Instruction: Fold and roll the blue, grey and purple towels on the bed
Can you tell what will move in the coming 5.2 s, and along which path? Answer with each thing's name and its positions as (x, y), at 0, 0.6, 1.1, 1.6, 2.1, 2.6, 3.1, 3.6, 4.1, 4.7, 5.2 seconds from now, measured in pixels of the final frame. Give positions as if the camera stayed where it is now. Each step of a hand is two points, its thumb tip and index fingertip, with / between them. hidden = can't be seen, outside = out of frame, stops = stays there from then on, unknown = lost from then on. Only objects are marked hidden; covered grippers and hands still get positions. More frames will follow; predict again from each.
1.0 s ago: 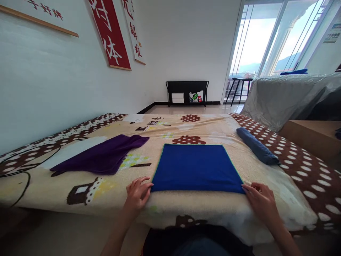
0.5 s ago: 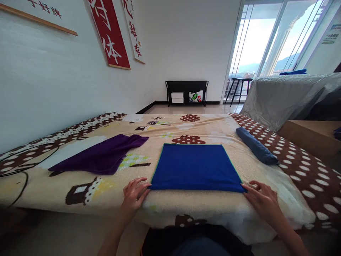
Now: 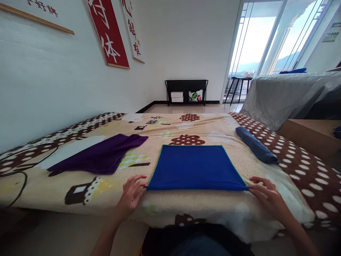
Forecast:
left hand: (144, 188)/(146, 187) (172, 189)/(181, 182) (173, 191)/(177, 188) (175, 185)/(173, 187) (161, 181)/(156, 184) (168, 181)/(172, 178) (168, 188)/(172, 178) (194, 188)/(198, 178) (161, 182)/(163, 172) (149, 188)/(155, 179) (151, 178)/(154, 173)
right hand: (252, 191)/(246, 188) (219, 190)/(211, 183) (221, 192)/(215, 184) (224, 186)/(222, 183) (231, 184)/(238, 186) (219, 184)/(213, 178) (216, 189)/(213, 176) (200, 190)/(196, 178) (231, 185)/(229, 172) (245, 191)/(240, 181) (241, 182)/(239, 178)

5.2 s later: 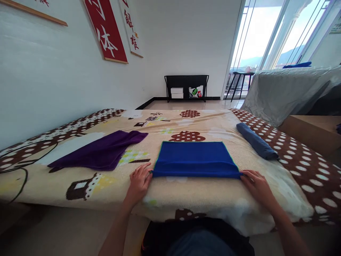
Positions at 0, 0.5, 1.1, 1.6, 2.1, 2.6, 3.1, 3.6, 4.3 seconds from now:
bright blue towel with green trim: (194, 161) (194, 159) (194, 157) (194, 158) (195, 158) (195, 164) (196, 168) stops
left hand: (152, 174)/(154, 170) (165, 172)/(170, 165) (192, 178)/(194, 167) (158, 178)/(162, 166) (155, 173)/(160, 165) (148, 180)/(156, 173) (150, 184)/(157, 175) (187, 187)/(197, 178) (160, 179)/(167, 172)
right hand: (241, 178)/(239, 174) (230, 174)/(227, 167) (205, 176)/(202, 165) (233, 177)/(231, 165) (235, 174)/(233, 167) (244, 182)/(239, 175) (242, 182)/(238, 175) (210, 184)/(199, 176) (231, 179)/(228, 172)

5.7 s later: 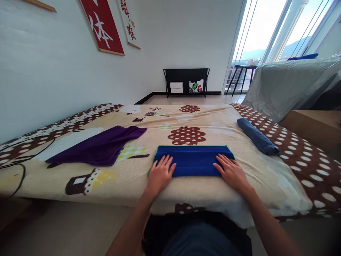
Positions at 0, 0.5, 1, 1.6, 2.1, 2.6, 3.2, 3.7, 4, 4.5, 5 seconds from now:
left hand: (175, 166)/(174, 158) (151, 179)/(159, 170) (152, 170)/(157, 165) (190, 175)/(194, 165) (162, 175)/(165, 163) (153, 164)/(155, 156) (159, 166)/(167, 156) (156, 165)/(162, 159) (160, 165)/(165, 162) (184, 170)/(183, 159) (159, 167)/(162, 158)
right hand: (215, 166)/(216, 157) (241, 179)/(235, 169) (240, 171)/(235, 164) (204, 177)/(197, 165) (227, 172)/(226, 158) (233, 161)/(230, 158) (228, 163)/(219, 153) (229, 160)/(222, 155) (224, 163)/(218, 161) (198, 168)/(195, 156) (225, 168)/(220, 155)

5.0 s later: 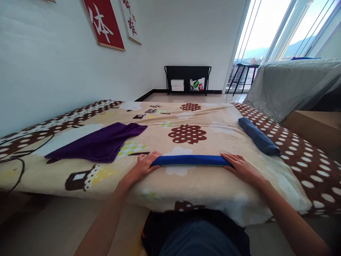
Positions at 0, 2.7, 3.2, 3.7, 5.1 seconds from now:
bright blue towel with green trim: (191, 160) (242, 114) (243, 130) stops
purple towel: (99, 143) (99, 143) (94, 144) (94, 147) (205, 169)
left hand: (160, 165)/(162, 156) (204, 176)/(208, 172) (131, 144)/(128, 140) (117, 140)/(115, 141) (187, 152)/(187, 147)
right hand: (225, 166)/(221, 154) (263, 119)/(260, 116) (264, 155)/(259, 151) unknown

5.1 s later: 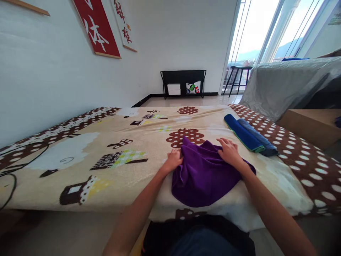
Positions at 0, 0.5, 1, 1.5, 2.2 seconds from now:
purple towel: (205, 172) (204, 170) (192, 156) (191, 161) (194, 170)
left hand: (185, 157)/(185, 152) (178, 154)/(177, 150) (136, 142)/(137, 134) unknown
right hand: (220, 150)/(217, 140) (214, 141)/(212, 140) (239, 123)/(241, 125) (229, 127)/(232, 133) (244, 156)/(244, 159)

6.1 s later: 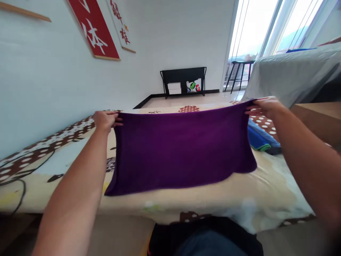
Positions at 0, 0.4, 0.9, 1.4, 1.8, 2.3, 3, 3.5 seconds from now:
purple towel: (184, 149) (173, 102) (180, 145) (183, 151) (183, 156) (184, 157) stops
right hand: (253, 99)/(252, 104) (280, 76)/(270, 78) (260, 160)/(255, 156) (280, 179)/(271, 171) (285, 189)/(275, 180) unknown

